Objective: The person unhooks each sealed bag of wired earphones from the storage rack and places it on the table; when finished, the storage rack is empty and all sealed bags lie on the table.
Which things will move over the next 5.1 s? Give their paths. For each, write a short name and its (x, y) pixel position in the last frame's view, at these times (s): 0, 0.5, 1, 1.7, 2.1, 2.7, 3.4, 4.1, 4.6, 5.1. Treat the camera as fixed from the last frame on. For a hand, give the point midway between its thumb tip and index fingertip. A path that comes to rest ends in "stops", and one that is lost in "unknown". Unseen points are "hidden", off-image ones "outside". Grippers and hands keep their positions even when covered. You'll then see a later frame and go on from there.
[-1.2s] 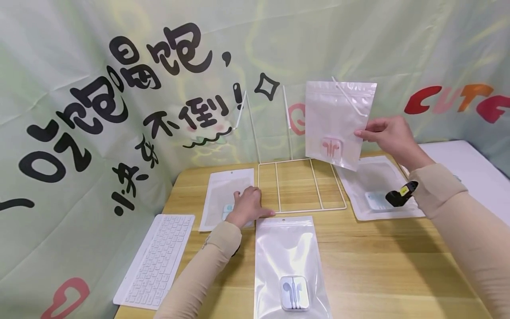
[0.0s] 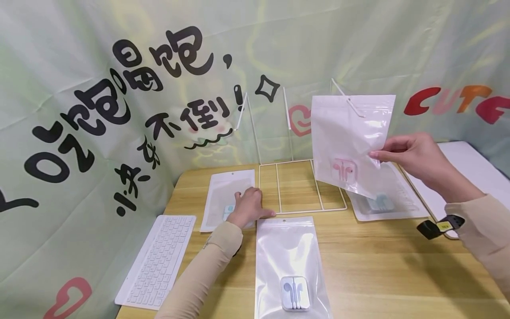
sealed bag with pink earphones: (351, 144) (353, 154) (359, 163) (370, 172) (369, 187) (373, 235) (371, 271) (373, 274) stops
right hand: (378, 156) (384, 167) (393, 176) (408, 188) (412, 206) (417, 249) (407, 263) (407, 272) (407, 274) (414, 275)

